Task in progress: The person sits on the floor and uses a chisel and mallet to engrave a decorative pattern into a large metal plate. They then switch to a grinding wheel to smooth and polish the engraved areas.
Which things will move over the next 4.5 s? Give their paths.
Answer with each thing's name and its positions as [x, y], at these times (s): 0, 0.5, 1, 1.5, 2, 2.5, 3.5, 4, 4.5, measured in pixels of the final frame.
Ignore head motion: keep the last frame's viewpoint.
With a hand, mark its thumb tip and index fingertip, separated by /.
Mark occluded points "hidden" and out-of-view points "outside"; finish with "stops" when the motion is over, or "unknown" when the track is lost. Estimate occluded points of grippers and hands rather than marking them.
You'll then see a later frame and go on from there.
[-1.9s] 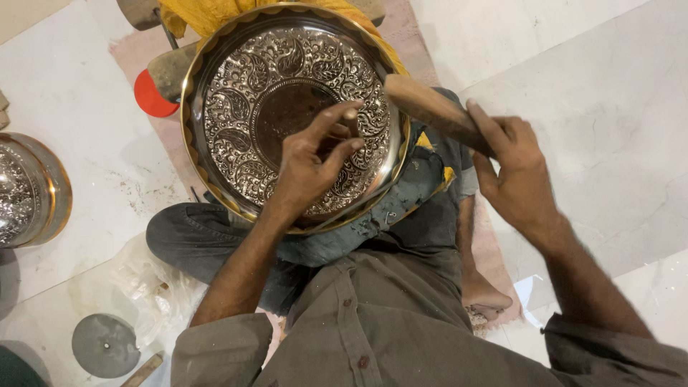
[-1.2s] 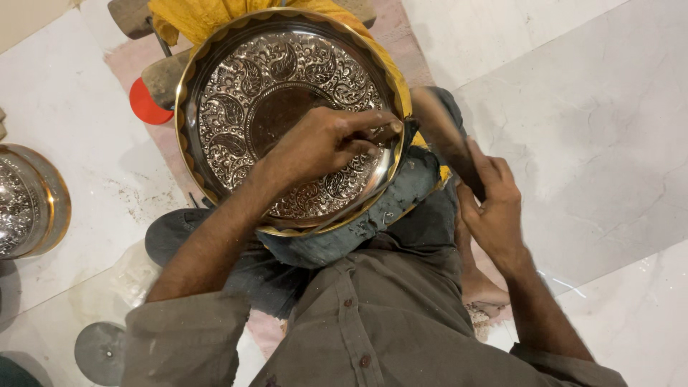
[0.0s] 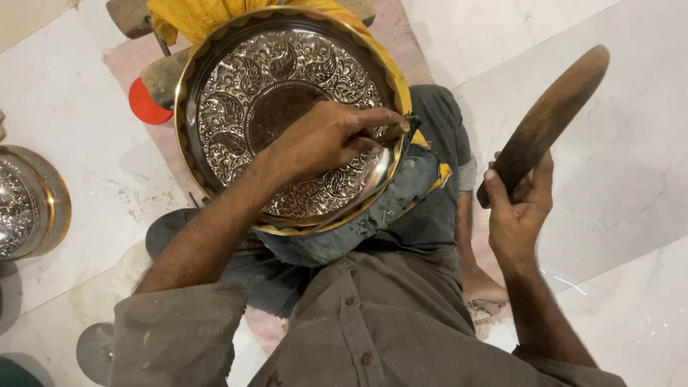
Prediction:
flat wooden mallet: [543, 124] [463, 144] [466, 138] [384, 129] [381, 108] [360, 99] [404, 79] [371, 100] [369, 116]
small metal chisel: [393, 132] [390, 135] [322, 109] [328, 143] [334, 143] [336, 141] [336, 137] [336, 140] [337, 143]
left hand: [376, 149]/[403, 120] [373, 151]/[397, 121] [332, 136]/[325, 96] [342, 160]/[329, 131] [341, 160]/[331, 129] [341, 161]/[332, 130] [342, 161]/[334, 125] [341, 160]/[334, 128] [341, 156]/[333, 135]
right hand: [495, 175]/[534, 138] [489, 179]/[491, 143] [461, 180]/[482, 133] [434, 151]/[410, 117] [429, 127]/[405, 93] [417, 133]/[387, 82] [429, 130]/[425, 68] [429, 132]/[406, 76] [429, 131]/[389, 99]

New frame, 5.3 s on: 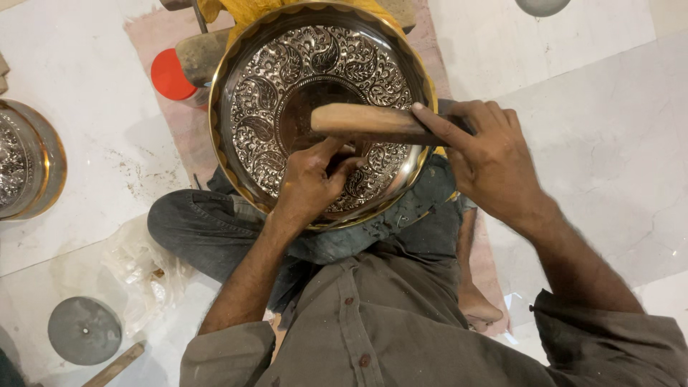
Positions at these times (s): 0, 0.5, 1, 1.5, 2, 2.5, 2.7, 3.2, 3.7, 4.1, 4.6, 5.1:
flat wooden mallet: [392, 125] [407, 106] [408, 107] [402, 108] [428, 91] [419, 96] [398, 114] [415, 93] [405, 97] [386, 114] [402, 122] [396, 124]
left hand: [359, 159]/[357, 136] [356, 164]/[359, 129] [356, 162]/[357, 126] [358, 163]/[356, 125] [354, 160]/[355, 122] [352, 162]/[351, 126] [355, 164]/[351, 128] [353, 163]/[349, 127] [350, 165]/[350, 131] [352, 165]/[350, 131] [347, 163]/[343, 137] [349, 163]/[342, 126]
right hand: [451, 147]/[419, 113] [449, 148]/[440, 96] [450, 149]/[439, 98] [449, 146]/[435, 95] [453, 142]/[455, 83] [454, 146]/[449, 88] [453, 142]/[431, 97] [444, 141]/[445, 84] [446, 139]/[439, 88] [444, 139]/[419, 100] [449, 137]/[420, 104] [450, 133]/[413, 106]

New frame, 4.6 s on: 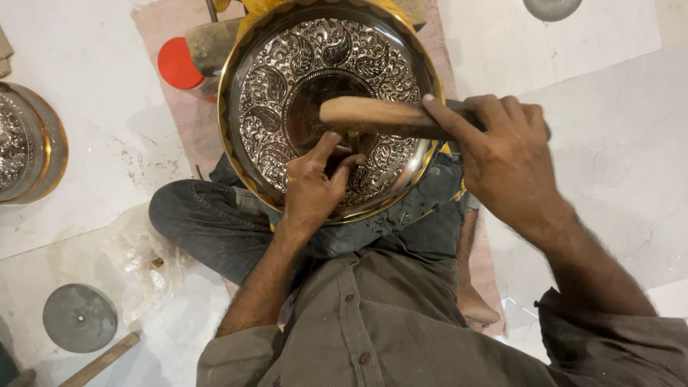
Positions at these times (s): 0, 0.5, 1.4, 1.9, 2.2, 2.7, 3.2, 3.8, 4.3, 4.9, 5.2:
flat wooden mallet: [409, 119] [403, 121] [405, 83] [398, 86] [392, 91] [409, 76] [390, 94] [395, 118] [390, 99] [392, 121] [389, 99]
right hand: [455, 137]/[428, 102] [457, 133]/[421, 103] [450, 131]/[443, 73] [451, 128]/[441, 67] [437, 133]/[428, 74] [445, 131]/[444, 68] [445, 134]/[430, 81] [449, 134]/[414, 100] [440, 139]/[424, 88] [453, 138]/[411, 106] [446, 134]/[431, 81]

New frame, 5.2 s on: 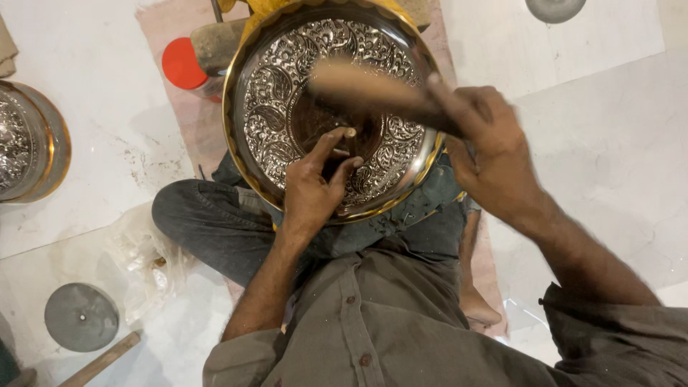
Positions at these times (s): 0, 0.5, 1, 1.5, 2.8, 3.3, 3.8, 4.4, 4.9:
flat wooden mallet: [392, 99] [386, 112] [387, 111] [398, 96] [393, 123] [391, 104] [404, 121] [458, 149] [434, 145]
small metal chisel: [349, 139] [350, 140] [348, 141] [348, 144] [344, 148] [345, 146] [341, 145] [373, 150] [370, 153]
left hand: [350, 166]/[345, 135] [351, 162]/[347, 129] [350, 164]/[346, 134] [352, 163]/[349, 132] [346, 164]/[340, 128] [351, 167]/[345, 135] [347, 162]/[342, 135] [369, 170]/[382, 137] [369, 167]/[375, 143]
right hand: [449, 133]/[435, 81] [444, 137]/[423, 89] [442, 135]/[421, 90] [443, 139]/[434, 83] [450, 134]/[408, 105] [453, 132]/[431, 79] [460, 136]/[426, 103] [464, 189]/[480, 147] [474, 179]/[453, 137]

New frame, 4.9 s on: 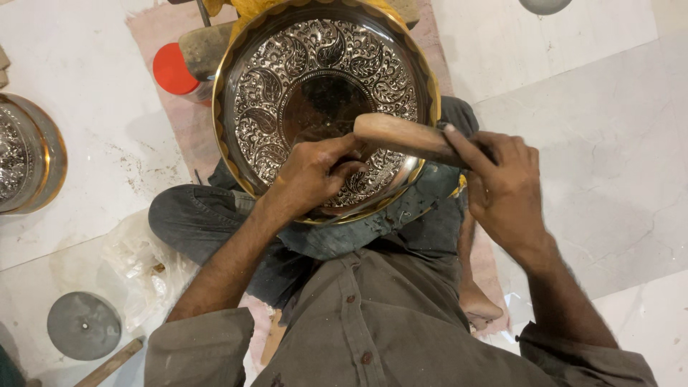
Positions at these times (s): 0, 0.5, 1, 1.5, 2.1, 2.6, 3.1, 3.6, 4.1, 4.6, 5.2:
flat wooden mallet: [428, 142] [431, 141] [435, 141] [436, 147] [472, 146] [435, 148] [455, 134] [461, 137] [452, 142] [473, 147] [502, 151]
small metal chisel: [364, 153] [367, 151] [371, 150] [369, 151] [372, 151] [370, 150] [371, 148] [377, 150] [381, 150] stops
left hand: [364, 167]/[369, 142] [365, 170]/[375, 138] [366, 167]/[381, 134] [362, 169]/[381, 148] [365, 169]/[382, 137] [367, 167]/[380, 136] [369, 167]/[381, 135] [372, 168]/[388, 138] stops
right hand: [469, 175]/[446, 133] [470, 173]/[454, 130] [469, 175]/[459, 132] [473, 181]/[455, 143] [462, 174]/[483, 127] [473, 181]/[464, 142] [461, 177]/[477, 129] [468, 173]/[482, 122] [470, 176]/[475, 133] [471, 182]/[492, 133] [473, 177]/[493, 151]

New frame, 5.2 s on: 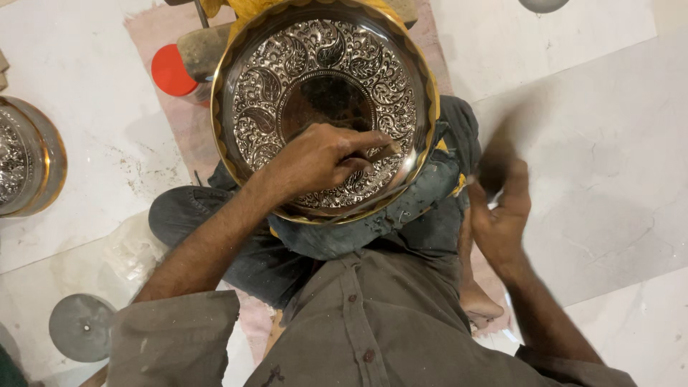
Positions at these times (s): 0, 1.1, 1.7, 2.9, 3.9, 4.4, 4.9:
flat wooden mallet: [502, 151] [417, 123] [415, 117] [436, 114] [412, 123] [407, 121] [399, 110]
small metal chisel: [384, 153] [346, 153] [349, 150] [356, 149] [339, 155] [337, 161] [341, 153]
left hand: [368, 167]/[391, 138] [352, 169]/[347, 140] [349, 167]/[348, 136] [353, 170]/[358, 136] [349, 171]/[342, 142] [339, 174]/[334, 141] [344, 174]/[341, 142]
right hand: [472, 176]/[492, 150] [454, 132]/[422, 106] [456, 131]/[424, 100] [462, 148]/[456, 95] [450, 136]/[423, 108] [449, 119]/[409, 102] [448, 131]/[423, 82]

